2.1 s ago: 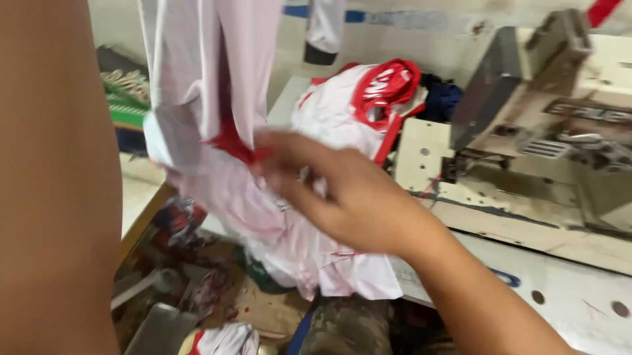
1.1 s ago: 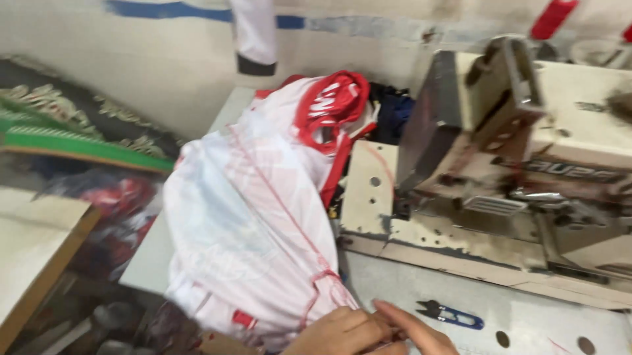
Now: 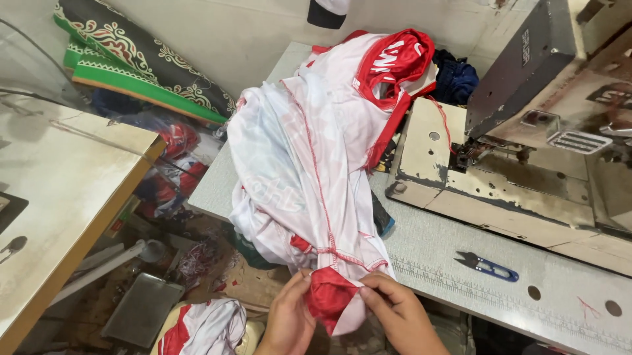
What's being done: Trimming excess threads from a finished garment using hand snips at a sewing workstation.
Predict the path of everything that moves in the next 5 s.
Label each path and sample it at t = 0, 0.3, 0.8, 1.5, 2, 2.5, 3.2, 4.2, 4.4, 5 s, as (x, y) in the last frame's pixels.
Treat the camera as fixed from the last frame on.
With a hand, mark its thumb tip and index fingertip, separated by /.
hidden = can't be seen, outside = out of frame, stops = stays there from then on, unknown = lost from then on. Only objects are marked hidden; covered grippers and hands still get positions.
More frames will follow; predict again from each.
white jersey with red cuffs, inside out: (306, 192) (299, 195) (299, 199) (300, 194) (311, 199) (311, 198) (309, 184) (337, 163) (333, 166) (342, 158)
left hand: (312, 279)/(317, 281) (321, 297)/(319, 296) (288, 313)/(300, 302) (306, 315)/(290, 286) (332, 311)/(329, 301) (320, 310)/(316, 303) (177, 193)/(172, 199) (428, 165)/(436, 150) (404, 167)/(431, 151) (441, 150)/(457, 149)
right hand: (361, 293)/(353, 292) (379, 277)/(358, 270) (372, 318)/(362, 313) (368, 310)/(356, 301) (424, 292)/(413, 264) (387, 304)/(387, 291) (284, 256)/(276, 228) (437, 215)/(435, 207) (437, 211)/(439, 201) (462, 201)/(460, 194)

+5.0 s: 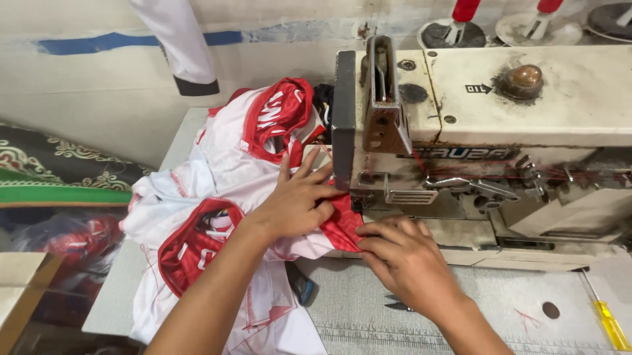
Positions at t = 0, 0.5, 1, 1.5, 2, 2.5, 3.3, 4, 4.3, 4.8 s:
white jersey with red cuffs, inside out: (222, 247) (234, 222) (227, 212) (229, 210) (230, 218) (225, 217) (224, 257) (227, 280) (232, 284) (227, 279)
left hand: (329, 206)/(350, 195) (335, 206)/(358, 198) (338, 206)/(355, 201) (341, 207)/(341, 207) (336, 206)/(335, 205) (337, 207)/(340, 207) (314, 217)/(315, 206) (329, 237)/(324, 233) (305, 215)/(304, 211) (327, 272)/(324, 274)
right hand: (360, 258)/(358, 249) (365, 257)/(365, 253) (368, 256)/(366, 254) (369, 256)/(365, 254) (365, 259)/(361, 255) (365, 258)/(362, 255) (360, 243)/(358, 235) (358, 248)/(353, 233) (359, 247)/(353, 226) (345, 292)/(348, 291)

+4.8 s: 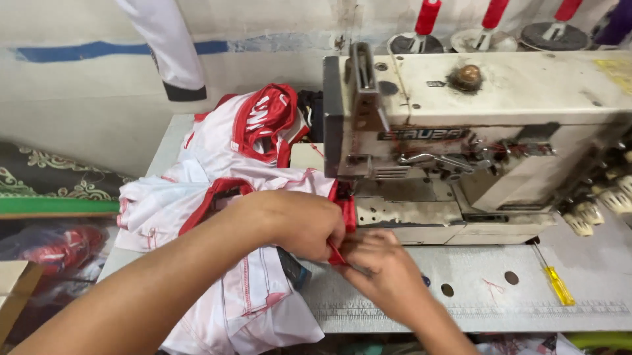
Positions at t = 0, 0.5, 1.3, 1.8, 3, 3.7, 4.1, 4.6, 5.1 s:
white jersey with red cuffs, inside out: (232, 258) (234, 258) (234, 242) (238, 253) (235, 250) (235, 245) (235, 242) (234, 242) (236, 255)
left hand: (322, 244)/(319, 248) (310, 207)/(315, 205) (312, 192)/(310, 193) (311, 214)/(319, 221) (299, 184)/(303, 180) (299, 194)/(303, 191) (296, 186)/(297, 185) (325, 211)/(324, 212) (305, 212)/(317, 215)
right hand: (338, 264)/(340, 264) (338, 262)/(334, 254) (346, 226)/(344, 222) (334, 262)/(330, 255) (341, 229)/(339, 227) (340, 229)/(340, 226) (340, 227)/(339, 223) (340, 232)/(337, 224) (337, 264)/(335, 260)

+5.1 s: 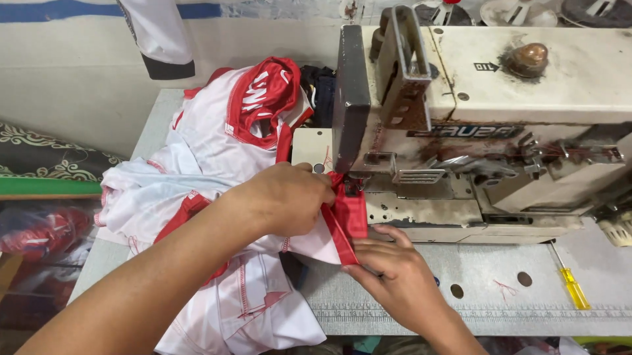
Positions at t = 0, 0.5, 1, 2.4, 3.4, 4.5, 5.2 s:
white jersey with red cuffs, inside out: (232, 256) (234, 246) (238, 246) (219, 237) (210, 240) (210, 225) (206, 231)
blue thread snips: (442, 334) (442, 334) (442, 334) (442, 334) (396, 270) (326, 204) (277, 214)
left hand: (309, 209)/(322, 210) (304, 188)/(318, 187) (298, 177)/(310, 172) (352, 269)/(358, 253) (329, 211)/(341, 199) (317, 193)/(319, 196) (314, 196)/(320, 196)
right hand: (345, 269)/(343, 264) (346, 244)/(340, 233) (349, 225)/(344, 219) (383, 260)/(375, 246) (421, 275)/(417, 268) (369, 211)/(367, 208) (341, 224)/(358, 218)

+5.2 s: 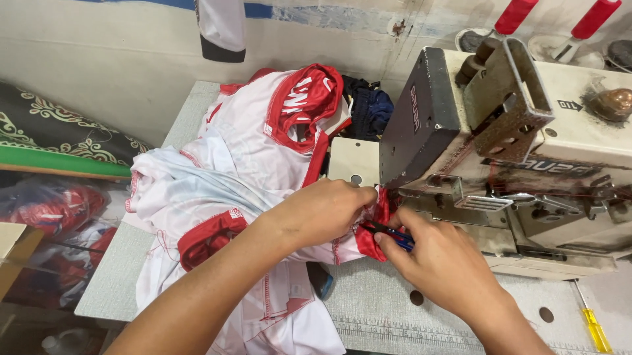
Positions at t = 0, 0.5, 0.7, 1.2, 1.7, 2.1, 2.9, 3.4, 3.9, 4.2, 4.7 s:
white jersey with red cuffs, inside out: (242, 232) (243, 233) (242, 234) (241, 236) (242, 234) (245, 235) (244, 234) (263, 248) (249, 242) stops
blue thread snips: (390, 235) (389, 235) (393, 236) (389, 236) (393, 260) (397, 253) (408, 308) (423, 313) (410, 235) (400, 219) (406, 225)
left hand: (353, 209)/(358, 209) (353, 210)/(360, 209) (353, 210)/(359, 210) (352, 213)/(361, 210) (354, 203)/(364, 205) (361, 203)/(363, 207) (358, 186)/(362, 188) (355, 204)/(356, 206) (358, 200)/(364, 203) (363, 200)/(368, 202) (360, 197)/(364, 200)
right hand: (381, 241)/(396, 236) (379, 240)/(389, 236) (383, 241)/(397, 241) (379, 242)/(389, 240) (381, 266)/(383, 259) (387, 260)/(388, 251) (395, 318)/(397, 307) (412, 319)/(413, 308) (399, 247)/(409, 229) (389, 228)/(399, 217) (395, 231)/(404, 221)

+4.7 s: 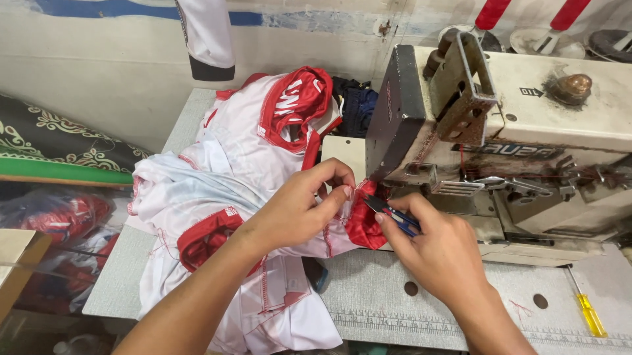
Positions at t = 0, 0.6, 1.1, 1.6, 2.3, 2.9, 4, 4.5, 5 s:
white jersey with red cuffs, inside out: (242, 232) (237, 232) (254, 240) (253, 235) (261, 246) (249, 247) (245, 247) (249, 246) (256, 258)
blue thread snips: (392, 214) (388, 219) (417, 301) (427, 296) (410, 243) (383, 244) (386, 243) (406, 279) (407, 302)
left hand: (345, 188)/(350, 191) (346, 190)/(349, 192) (323, 153)/(327, 156) (363, 227)/(379, 210) (348, 218)/(355, 205) (346, 213)/(358, 207) (348, 212)/(359, 209) (340, 214)/(360, 205) (349, 242)/(340, 244)
right hand: (382, 220)/(392, 211) (376, 226)/(383, 218) (407, 308)/(409, 297) (421, 304)/(426, 289) (407, 250)/(398, 232) (377, 253)/(376, 230) (378, 251)/(378, 232) (391, 288)/(388, 261) (392, 306)/(387, 277)

